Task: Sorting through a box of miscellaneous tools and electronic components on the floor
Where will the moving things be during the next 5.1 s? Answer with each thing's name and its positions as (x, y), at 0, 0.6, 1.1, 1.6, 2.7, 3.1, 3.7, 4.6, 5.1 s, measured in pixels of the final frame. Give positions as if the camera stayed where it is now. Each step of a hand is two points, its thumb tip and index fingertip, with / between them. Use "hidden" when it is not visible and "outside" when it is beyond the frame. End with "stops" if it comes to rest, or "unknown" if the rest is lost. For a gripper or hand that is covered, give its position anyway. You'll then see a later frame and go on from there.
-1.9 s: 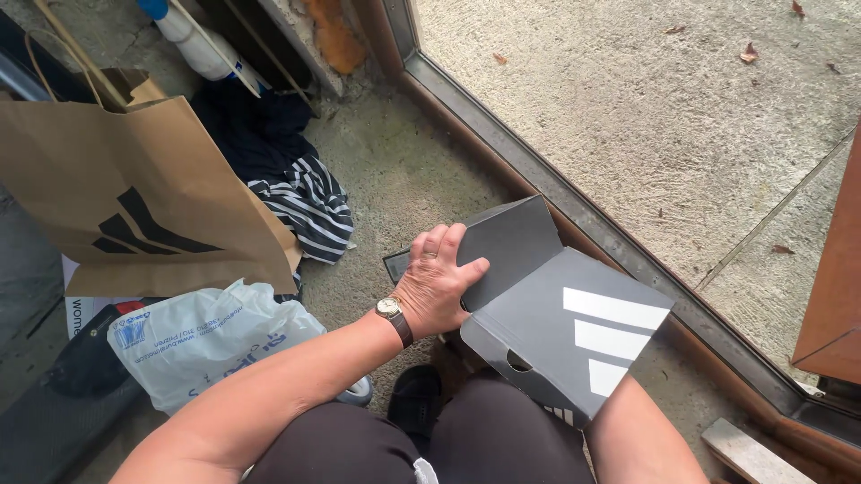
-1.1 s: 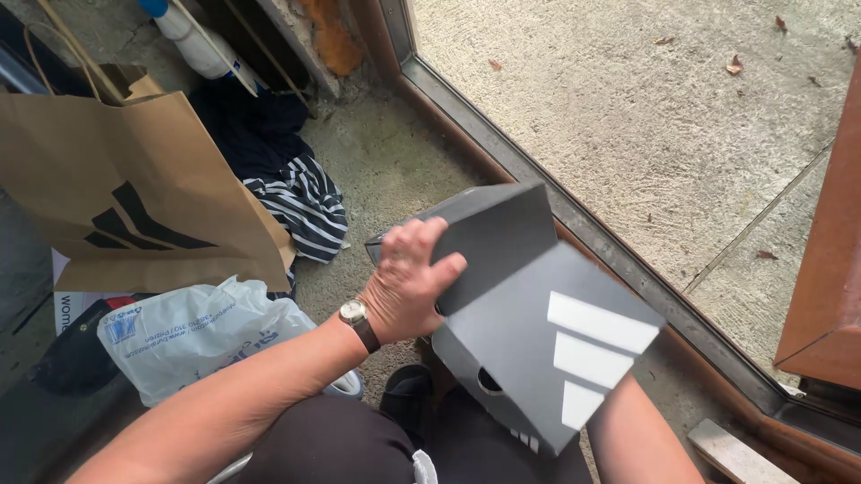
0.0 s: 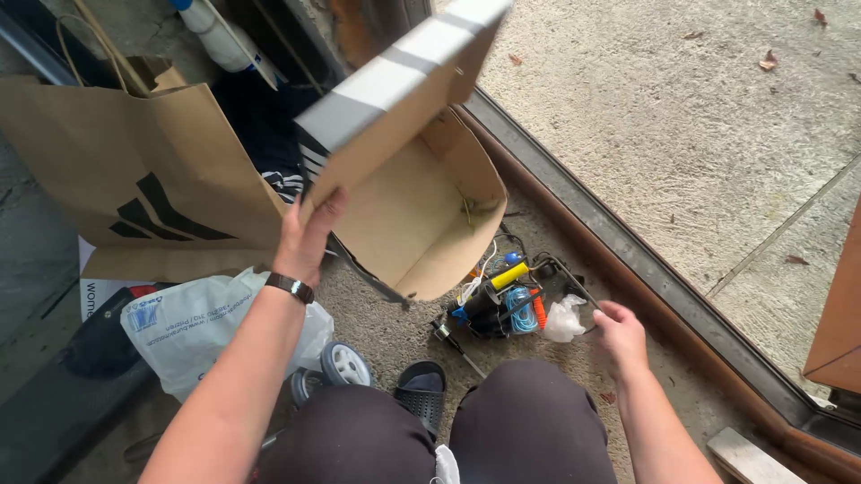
black Adidas shoebox: (404, 181) (539, 332) (481, 221) (393, 172) (541, 327) (411, 179) (389, 178) (392, 195) (392, 195)
bent metal wire handle: (565, 276) hidden hidden (546, 263) (560, 290) (566, 302) (571, 289) (595, 316) (602, 291)
left hand: (339, 197)/(336, 183) (449, 348)/(471, 307) (379, 237)/(378, 204) (345, 213)/(320, 186) (451, 343)/(474, 306) (365, 194)/(375, 182) (336, 207)/(355, 205) (406, 288)/(405, 292) (520, 290)/(521, 291)
right hand: (598, 310)/(602, 301) (547, 261)/(548, 252) (549, 273)/(544, 266) (569, 272)/(565, 263) (608, 201)/(564, 195) (619, 191)/(574, 187) (594, 311)/(600, 302) (635, 334)/(624, 322) (650, 314)/(640, 303)

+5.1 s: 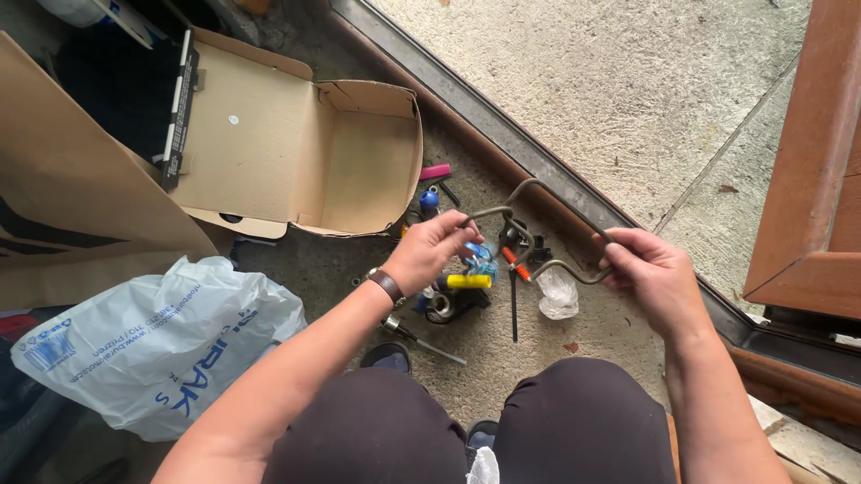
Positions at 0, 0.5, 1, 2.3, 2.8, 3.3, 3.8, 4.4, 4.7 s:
bent metal wire handle: (560, 229) (527, 195) (501, 201) (507, 207) (518, 210) (519, 209) (494, 208) (514, 226) (504, 220)
bent metal wire handle: (488, 223) (460, 187) (447, 197) (481, 225) (499, 204) (494, 203) (476, 201) (490, 220) (479, 207)
blue clacker balls on white string: (440, 220) (440, 220) (440, 220) (508, 237) (464, 238) stops
left hand: (473, 238)/(476, 239) (438, 186)/(449, 192) (436, 198)/(447, 204) (465, 209)/(461, 231) (492, 216)/(488, 234) (489, 209)/(487, 234) (455, 199)/(457, 222) (472, 203)/(471, 227) (452, 194)/(453, 218)
right hand: (610, 247)/(600, 237) (576, 212)/(564, 206) (541, 232)/(531, 232) (530, 237)/(511, 231) (516, 242)/(539, 230) (520, 240)/(530, 238) (531, 264)/(537, 263) (512, 249)/(517, 241) (536, 278)/(538, 272)

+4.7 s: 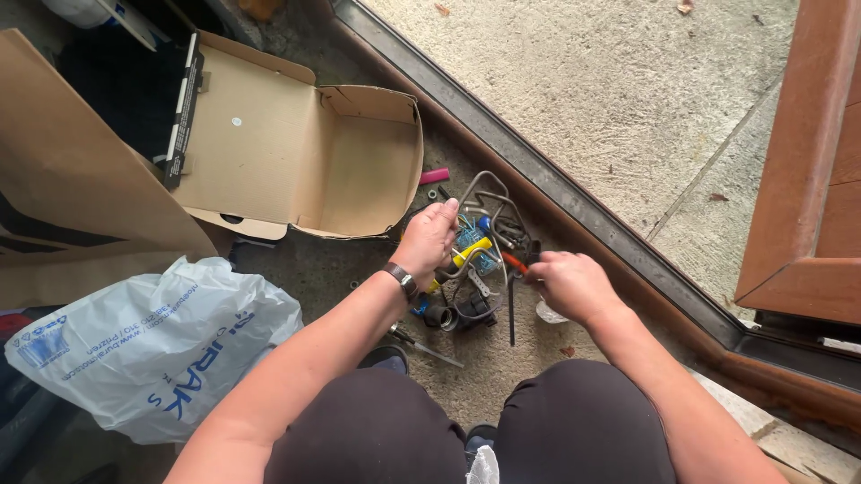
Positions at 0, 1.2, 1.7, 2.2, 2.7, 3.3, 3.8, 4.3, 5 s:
bent metal wire handle: (503, 229) (514, 240) (527, 206) (411, 155) (399, 178) (397, 188) stops
bent metal wire handle: (480, 215) (477, 213) (479, 214) (389, 152) (381, 178) (383, 185) stops
black threaded pipe fitting: (475, 311) (475, 311) (475, 311) (475, 311) (475, 311) (475, 311) (498, 304) (527, 335) (517, 283)
black valve with blue tap: (436, 315) (436, 315) (436, 315) (436, 315) (436, 315) (436, 315) (451, 301) (455, 273) (449, 316)
orange plastic tube: (517, 265) hidden hidden (536, 263) stops
left hand: (452, 201)/(452, 225) (450, 192)/(454, 215) (461, 205)/(481, 208) (381, 149)/(383, 155) (379, 172)/(373, 177) (431, 270)/(437, 259) (454, 313)/(457, 292) (438, 257)/(454, 258) (452, 333)/(451, 298)
right hand: (532, 286)/(534, 280) (538, 214)/(524, 226) (546, 184)/(508, 195) (607, 149)/(559, 158) (598, 200)/(579, 205) (519, 306)/(516, 306) (514, 321)/(510, 312) (541, 319)/(544, 330) (537, 300)/(534, 290)

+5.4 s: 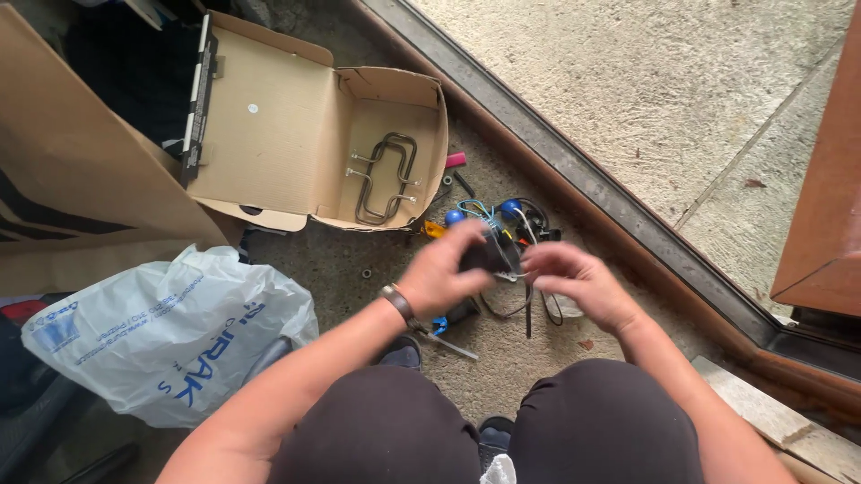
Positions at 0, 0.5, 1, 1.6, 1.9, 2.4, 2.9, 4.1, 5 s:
black threaded pipe fitting: (487, 254) (393, 143) (417, 141) stops
yellow and black hose nozzle: (466, 251) (466, 251) (466, 251) (462, 282) (446, 283) (348, 145) (378, 152) stops
clear jar of blue cord: (492, 236) (492, 236) (492, 236) (492, 236) (492, 236) (492, 236) (492, 236) (497, 234) (508, 228)
small black round cap: (549, 241) (549, 241) (554, 248) (569, 269) (572, 271) (587, 238) hidden hidden (546, 235)
left hand: (485, 278)/(483, 223) (400, 148)/(370, 140) (443, 215)/(447, 207) (454, 295)/(454, 298) (432, 268)/(459, 295) (356, 169)/(346, 154) (376, 176)/(372, 156) (468, 231)/(468, 137) (478, 192)/(486, 210)
right hand: (540, 287)/(533, 270) (588, 270)/(588, 262) (547, 269)/(551, 242) (559, 286)/(566, 263) (561, 284)/(573, 263) (587, 249)/(591, 235) (540, 244)/(550, 244) (510, 261)/(493, 224) (530, 230)/(491, 217)

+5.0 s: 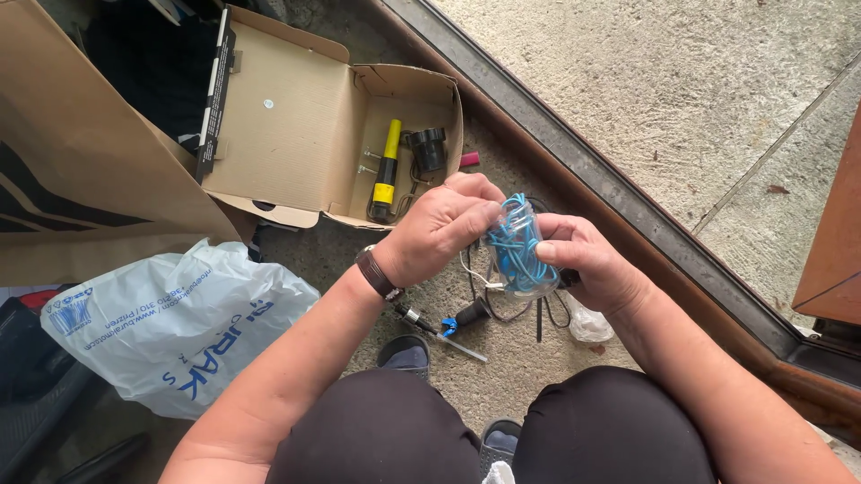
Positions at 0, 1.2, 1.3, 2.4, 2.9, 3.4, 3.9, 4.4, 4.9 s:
clear jar of blue cord: (521, 250) (497, 235) (497, 236) (480, 257) (416, 117) (428, 113) stops
blue clacker balls on white string: (505, 252) (505, 252) (505, 252) (505, 252) (505, 252) (505, 252) (499, 253) (547, 230) (531, 219)
small black round cap: (569, 277) hidden hidden hidden hidden (618, 253) (590, 283) hidden hidden
left hand: (491, 215)/(498, 231) (491, 228)/(488, 195) (492, 226)/(497, 203) (479, 281)/(474, 258) (405, 113)/(401, 122) (430, 166)/(435, 156) (459, 275)/(459, 275) (530, 219)/(535, 220) (498, 175)/(532, 167)
right hand: (543, 254)/(502, 236) (500, 269)/(500, 218) (500, 264)/(503, 215) (491, 286)/(497, 264) (594, 211)/(597, 179) (616, 212)/(603, 207) (566, 254)/(562, 239) (540, 268)/(537, 264) (542, 261)/(539, 244)

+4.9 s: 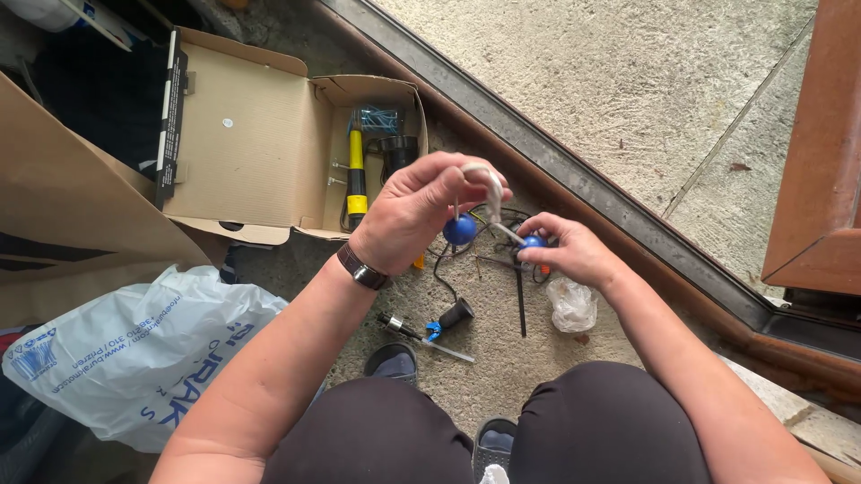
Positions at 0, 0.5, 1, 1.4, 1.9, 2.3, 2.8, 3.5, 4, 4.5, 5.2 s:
blue clacker balls on white string: (488, 215) (350, 127) (331, 128) (368, 150) (354, 165) stops
black valve with blue tap: (449, 319) (449, 319) (449, 319) (449, 319) (469, 313) (430, 276) (424, 278) (410, 281) (375, 254) (355, 198) (368, 205)
small black round cap: hidden hidden (583, 256) (575, 252) (569, 258) (580, 255) (582, 254) (584, 256) (512, 242) hidden hidden
dispenser pump with clear tube: (414, 333) (414, 333) (414, 333) (414, 333) (414, 333) (414, 333) (434, 344) (431, 265) (367, 223) (353, 164) (422, 168)
left hand: (447, 177)/(479, 167) (322, 70)/(319, 12) (314, 77)/(307, 48) (361, 150)/(359, 137) (465, 338)/(462, 302) (437, 287)/(442, 263) (411, 332)/(417, 326) (431, 277)/(443, 270) (377, 222)/(404, 223) (387, 182)/(383, 180) (375, 194)/(361, 174)
right hand: (523, 255)/(519, 239) (541, 273)/(537, 245) (565, 230)/(558, 225) (604, 200)/(555, 221) (573, 234)/(548, 232) (580, 228)/(555, 231) (573, 227)/(557, 234) (578, 227)/(560, 237) (512, 213)/(492, 214) (415, 183)/(405, 178) (449, 172)/(440, 171)

